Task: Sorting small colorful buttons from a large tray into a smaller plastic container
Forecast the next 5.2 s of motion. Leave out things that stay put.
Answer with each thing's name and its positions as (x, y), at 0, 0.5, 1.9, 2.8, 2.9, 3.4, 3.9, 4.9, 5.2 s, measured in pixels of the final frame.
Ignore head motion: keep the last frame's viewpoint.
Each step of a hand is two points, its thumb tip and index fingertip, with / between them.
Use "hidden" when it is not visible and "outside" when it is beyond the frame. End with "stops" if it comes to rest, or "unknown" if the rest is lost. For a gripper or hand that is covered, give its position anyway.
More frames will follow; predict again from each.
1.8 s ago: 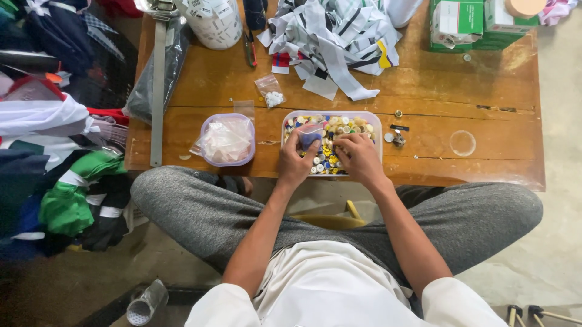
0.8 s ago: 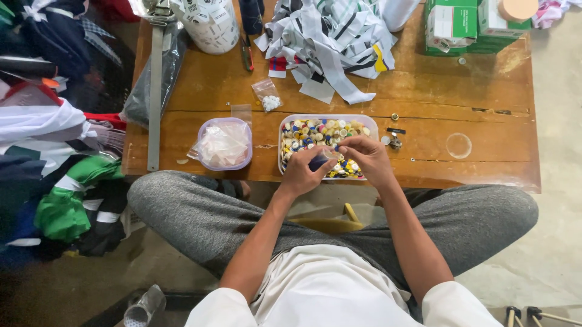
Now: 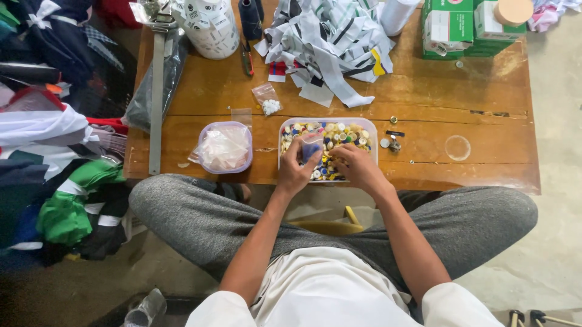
small clear zip bag of blue buttons: (311, 147) (309, 143) (308, 144) (304, 146) (304, 146) (311, 155) (316, 162) (306, 149) (309, 144)
left hand: (322, 152)/(315, 136) (319, 151)/(312, 136) (320, 149)/(308, 146) (312, 147)/(307, 138) (314, 146)/(309, 138) (326, 152)/(324, 147) (335, 161)/(334, 154) (314, 147)/(314, 139) (315, 153)/(309, 136)
right hand: (335, 166)/(329, 155) (353, 137)/(344, 134) (327, 169)/(325, 160) (342, 147)/(339, 140) (341, 148)/(337, 143) (338, 148)/(339, 143) (330, 154)/(329, 150) (321, 174)/(319, 159) (335, 161)/(331, 152)

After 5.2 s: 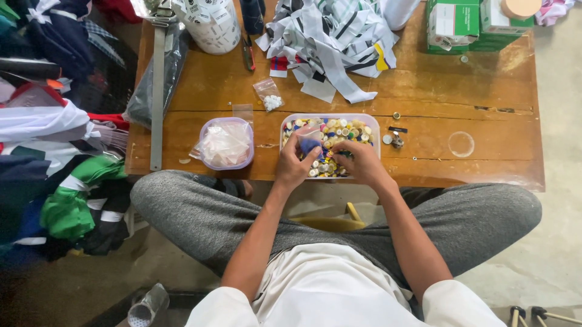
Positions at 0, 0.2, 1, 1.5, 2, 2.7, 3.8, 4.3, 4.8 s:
left hand: (316, 150)/(310, 133) (323, 151)/(314, 131) (327, 154)/(314, 141) (325, 149)/(315, 141) (324, 148)/(315, 138) (320, 142)/(318, 133) (323, 148)/(321, 131) (319, 154)/(313, 124) (328, 156)/(319, 137)
right hand: (336, 158)/(332, 149) (341, 148)/(337, 137) (347, 140)/(343, 131) (343, 144)/(344, 133) (354, 138)/(348, 126) (336, 144)/(335, 140) (344, 143)/(341, 133) (336, 162)/(334, 150) (338, 151)/(336, 139)

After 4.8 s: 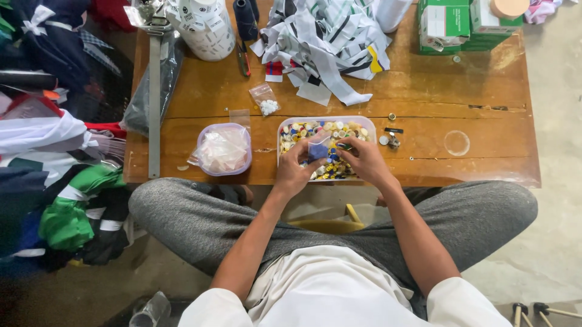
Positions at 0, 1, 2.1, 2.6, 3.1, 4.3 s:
small clear zip bag of blue buttons: (317, 147) (316, 146) (308, 145) (307, 145) stops
left hand: (327, 160)/(318, 141) (326, 157)/(318, 145) (317, 151)/(313, 136) (317, 151)/(313, 135) (321, 157)/(308, 135) (325, 155)/(311, 134)
right hand: (337, 155)/(335, 142) (343, 147)/(340, 139) (345, 140)/(343, 134) (349, 139)/(343, 133) (357, 144)/(349, 129) (344, 144)/(339, 135)

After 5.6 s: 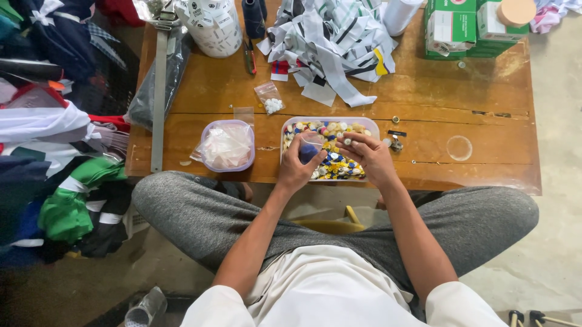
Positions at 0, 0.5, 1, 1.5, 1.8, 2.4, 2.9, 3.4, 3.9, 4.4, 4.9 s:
small clear zip bag of blue buttons: (310, 148) (310, 148) (312, 154) (319, 162) (318, 160) (314, 151) (319, 147) (317, 143) (312, 144) (317, 148) (316, 149)
left hand: (329, 153)/(317, 135) (329, 153)/(316, 135) (329, 155)/(322, 143) (338, 167)/(332, 149) (335, 163)/(332, 150) (328, 159)/(320, 140) (331, 159)/(320, 145) (324, 156)/(317, 145) (322, 152)/(313, 145) (328, 158)/(319, 146) (326, 159)/(313, 156)
right hand: (353, 141)/(345, 133) (352, 144)/(349, 132) (344, 139)/(340, 135) (330, 153)/(329, 149) (335, 148)/(331, 143) (330, 163)/(327, 148) (340, 150)/(337, 135) (346, 140)/(341, 131) (355, 147)/(346, 130) (347, 142)/(344, 130) (339, 147)/(338, 142)

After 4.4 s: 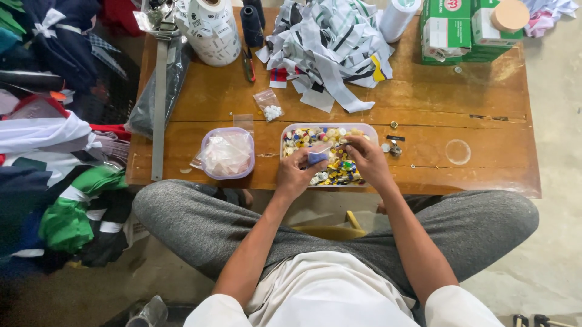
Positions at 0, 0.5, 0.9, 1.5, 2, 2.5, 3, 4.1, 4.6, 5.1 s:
left hand: (329, 164)/(320, 152) (327, 165)/(314, 162) (328, 160)/(321, 147) (329, 159)/(323, 150) (328, 158)/(322, 150) (328, 158)/(323, 150) (339, 167)/(333, 154) (326, 156)/(324, 152) stops
right hand: (347, 148)/(344, 136) (340, 153)/(339, 148) (347, 146)/(350, 135) (345, 147)/(346, 138) (356, 141)/(353, 135) (353, 146)/(359, 136) (337, 157)/(329, 153) (350, 144)/(342, 131) (350, 150)/(343, 130) (341, 157)/(339, 140)

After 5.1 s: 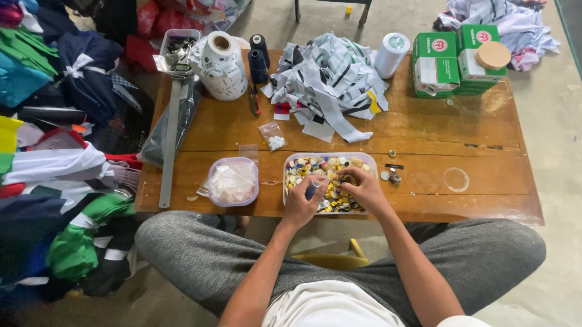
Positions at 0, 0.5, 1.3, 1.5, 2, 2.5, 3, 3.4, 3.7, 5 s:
left hand: (327, 185)/(325, 181) (327, 186)/(325, 181) (328, 185)/(325, 182) (328, 186)/(326, 182) (327, 187)/(325, 183) (331, 189)/(331, 183) stops
right hand: (341, 186)/(338, 170) (344, 185)/(338, 170) (346, 176)/(339, 167) (343, 181)/(339, 167) (340, 177)/(340, 172) (334, 180)/(332, 175) (334, 183)/(331, 181) (332, 202)/(332, 185) (333, 191)/(336, 187) (339, 181)/(338, 179)

